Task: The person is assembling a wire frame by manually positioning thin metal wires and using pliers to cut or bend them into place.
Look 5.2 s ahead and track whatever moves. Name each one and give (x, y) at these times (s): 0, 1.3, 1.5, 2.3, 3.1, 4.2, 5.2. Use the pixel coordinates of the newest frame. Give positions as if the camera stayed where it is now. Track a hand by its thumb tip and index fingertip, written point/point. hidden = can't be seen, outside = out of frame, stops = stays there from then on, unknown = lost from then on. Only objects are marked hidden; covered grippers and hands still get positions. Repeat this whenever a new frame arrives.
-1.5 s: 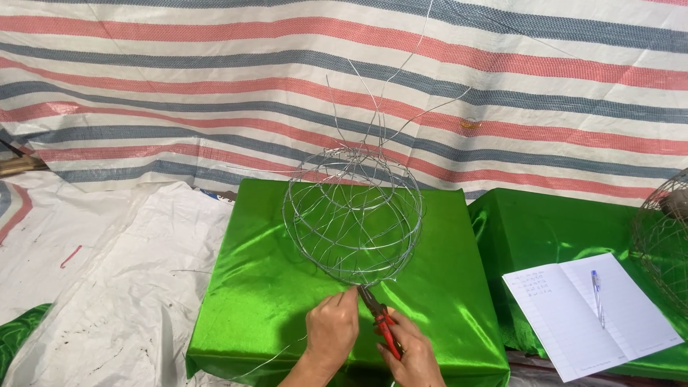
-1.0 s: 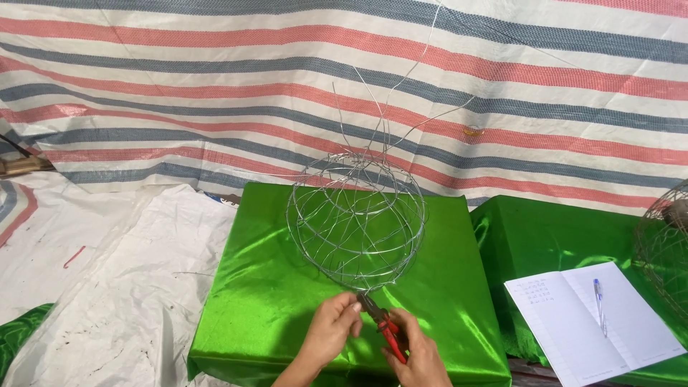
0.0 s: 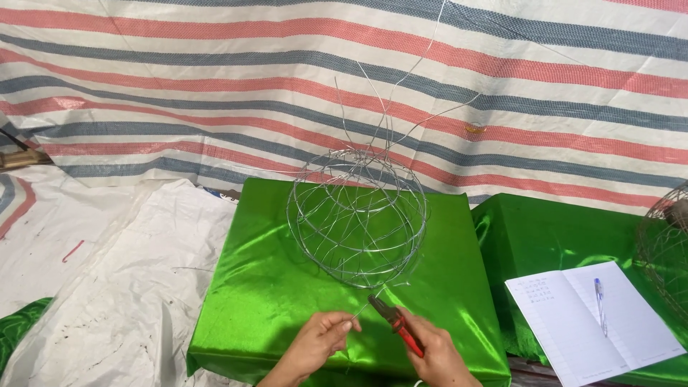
red-handled pliers: (398, 325) (398, 326) (398, 327) (404, 324) (398, 333) (409, 339) (419, 328)
long thin metal wire: (353, 320) (359, 309) (360, 310) (353, 312) (366, 309) (372, 324) (378, 320)
left hand: (350, 324)/(358, 332) (352, 318)/(361, 311) (355, 320)/(363, 317) (347, 326)/(354, 320) (370, 308)/(374, 320) (369, 326)/(368, 342) (381, 329)/(385, 340)
right hand: (407, 352)/(400, 308) (399, 355)/(392, 342) (400, 343)/(396, 335) (401, 363)/(399, 352) (398, 366)/(389, 338) (413, 374)/(400, 328) (434, 359)/(416, 327)

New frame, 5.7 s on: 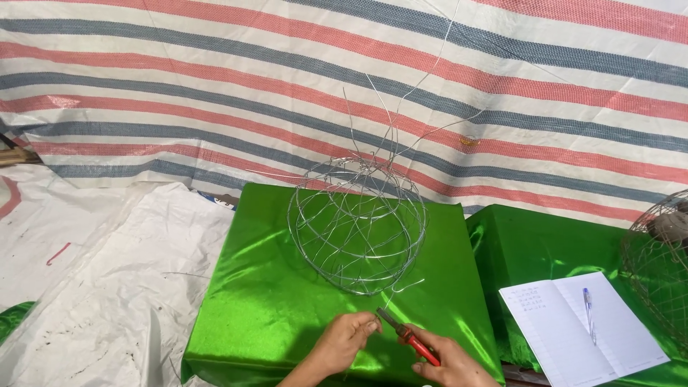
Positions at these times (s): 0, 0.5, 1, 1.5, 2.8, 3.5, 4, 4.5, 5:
red-handled pliers: (407, 335) (405, 333) (401, 327) (394, 322) (401, 325) (401, 336) (398, 335) (396, 336) (400, 347)
long thin metal wire: (374, 319) (373, 319) (350, 291) (353, 295) (364, 311) (367, 314) (363, 310) (363, 312) (367, 327)
left hand: (372, 326)/(378, 336) (371, 325)/(377, 336) (348, 294)/(355, 297) (351, 303)/(355, 294) (366, 318)/(374, 323) (367, 320)/(375, 324) (361, 315)/(366, 305) (362, 319)/(372, 311) (368, 330)/(377, 337)
right hand: (412, 370)/(403, 328) (416, 357)/(408, 322) (402, 367)/(395, 351) (388, 359)/(385, 340) (404, 346)/(399, 338) (402, 360)/(397, 343) (396, 365)/(393, 346) (390, 365)/(389, 343) (399, 377)/(396, 361)

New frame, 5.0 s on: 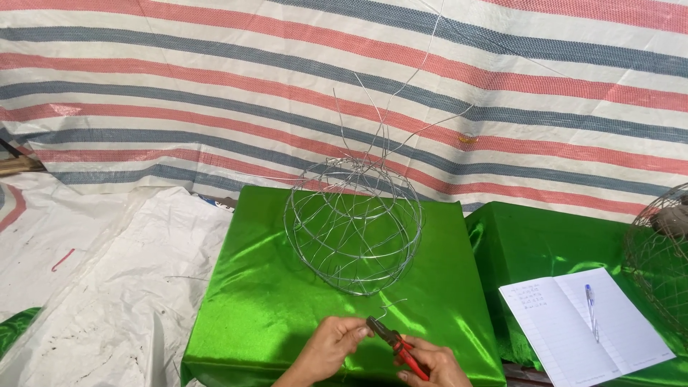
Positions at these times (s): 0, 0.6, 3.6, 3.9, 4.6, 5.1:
red-handled pliers: (399, 347) (405, 353) (382, 352) (383, 347) (386, 332) (383, 346)
long thin metal wire: (364, 328) (367, 340) (360, 324) (358, 314) (349, 304) (351, 317)
left hand: (365, 331)/(374, 338) (369, 341)/(371, 351) (358, 329)/(355, 346) (354, 315)/(358, 331) (349, 311)/(357, 316) (352, 320)/(358, 321)
right hand: (398, 377)/(395, 362) (408, 385)/(405, 372) (335, 348)/(338, 336) unknown

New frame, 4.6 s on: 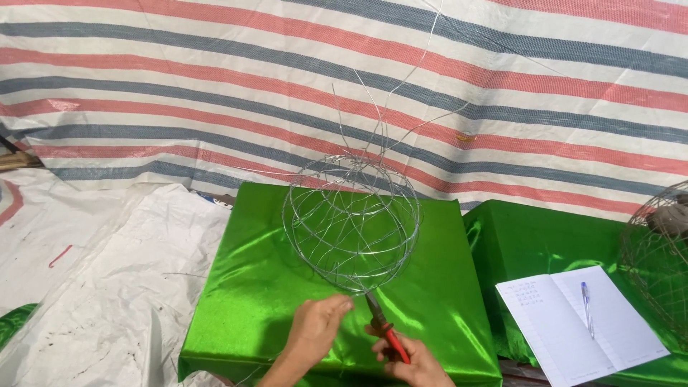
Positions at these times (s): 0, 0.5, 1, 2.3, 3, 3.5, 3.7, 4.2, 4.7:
red-handled pliers: (385, 328) (381, 341) (382, 339) (389, 347) (390, 341) (379, 331) (375, 328) (385, 342) (375, 341)
long thin metal wire: (348, 300) (350, 312) (352, 318) (357, 328) (347, 337) (345, 330) (346, 321) (352, 332) (346, 327)
left hand: (348, 307)/(356, 312) (351, 316)/(357, 316) (355, 321)/(356, 323) (358, 328)/(359, 336) (352, 340)/(350, 356) (351, 332)/(354, 350) (351, 328)/(360, 336) (357, 332)/(354, 346) (346, 329)/(356, 334)
right hand: (387, 373)/(375, 357) outside/(378, 374) (385, 383)/(380, 375) (382, 386)/(377, 353) (394, 359)/(398, 340) (379, 342)/(389, 328) (379, 340)/(383, 324) (385, 380)/(377, 347) (377, 380)/(365, 355)

